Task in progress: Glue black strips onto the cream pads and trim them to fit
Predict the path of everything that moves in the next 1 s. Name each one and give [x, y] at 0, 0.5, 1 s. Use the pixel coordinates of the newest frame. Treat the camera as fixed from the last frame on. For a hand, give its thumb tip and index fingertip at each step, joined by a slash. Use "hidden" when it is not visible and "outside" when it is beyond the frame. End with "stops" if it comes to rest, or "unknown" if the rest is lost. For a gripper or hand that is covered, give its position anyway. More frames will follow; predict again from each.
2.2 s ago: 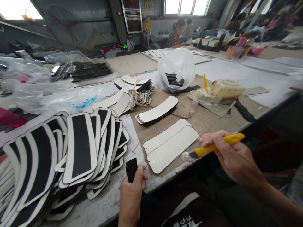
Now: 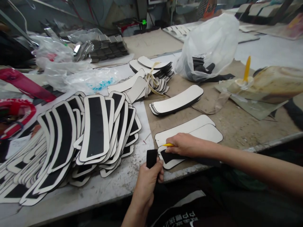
yellow glue brush: [169, 145] [168, 145] [218, 129]
black strip: [189, 157] [190, 157] [187, 147]
right hand: [167, 151]/[171, 151] [168, 153]/[171, 150] [211, 133]/[214, 135]

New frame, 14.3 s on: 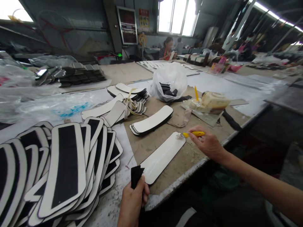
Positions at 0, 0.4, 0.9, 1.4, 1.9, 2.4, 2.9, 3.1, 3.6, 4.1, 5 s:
yellow glue brush: [191, 134] [183, 164] [172, 177] [194, 139] [203, 145] [174, 177] [196, 178] [210, 155] [153, 160] [148, 160] [184, 133]
bunch of black strips: [136, 177] [136, 177] [136, 179] [135, 180] [121, 189] [155, 205] [176, 208] [158, 215] [131, 179] [130, 177] [133, 176]
black strip: hidden hidden hidden hidden hidden [160, 192] [182, 177] [203, 146] [174, 168] [168, 168] [165, 156]
left hand: [145, 174]/[148, 193] [147, 174]/[148, 193] [146, 176]/[148, 195] [146, 178]/[148, 196] [133, 186]/[136, 189] [166, 200]/[173, 201] [184, 205]/[187, 208] [168, 207]/[170, 214] [145, 176]/[141, 184] [143, 177]/[140, 183] [146, 172]/[141, 190]
right hand: [190, 133]/[188, 133] [183, 165]/[176, 162] [172, 182]/[167, 180] [194, 142]/[191, 139] [196, 146]/[191, 144] [159, 186]/[166, 192] [184, 163]/[184, 164] [197, 142]/[198, 147] [152, 170]/[157, 171] [147, 168]/[151, 168] [182, 139]/[184, 141]

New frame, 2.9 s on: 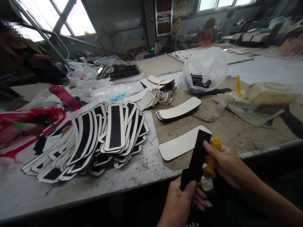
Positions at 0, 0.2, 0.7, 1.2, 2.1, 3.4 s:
yellow glue brush: [212, 161] [234, 145] [172, 140] [168, 141] [210, 125] [215, 128]
bunch of black strips: [187, 180] [171, 179] [153, 149] [153, 148] [155, 148] [156, 148]
black strip: [198, 158] [227, 134] [191, 151] [186, 152] [185, 141] [182, 143]
left hand: [196, 178]/[199, 185] [180, 176]/[181, 183] [165, 150]/[160, 155] [162, 151]/[160, 155] [166, 148]/[160, 159] [165, 148]/[162, 160]
right hand: [201, 145]/[202, 148] [220, 129]/[221, 136] [170, 147]/[175, 150] [166, 147]/[170, 148] [206, 130]/[208, 133] [201, 132]/[203, 132]

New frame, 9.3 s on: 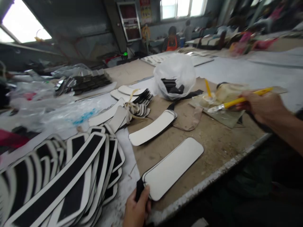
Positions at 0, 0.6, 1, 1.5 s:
yellow glue brush: [239, 101] [173, 172] [197, 154] [205, 154]
bunch of black strips: [140, 189] [139, 194] stops
small stack of cream pads: [174, 168] [162, 180] stops
left hand: [148, 186]/[149, 202] [148, 193]/[149, 209] stops
right hand: [235, 97]/[229, 101] [172, 164]/[174, 167] [194, 150]/[195, 151] [199, 158]/[194, 156]

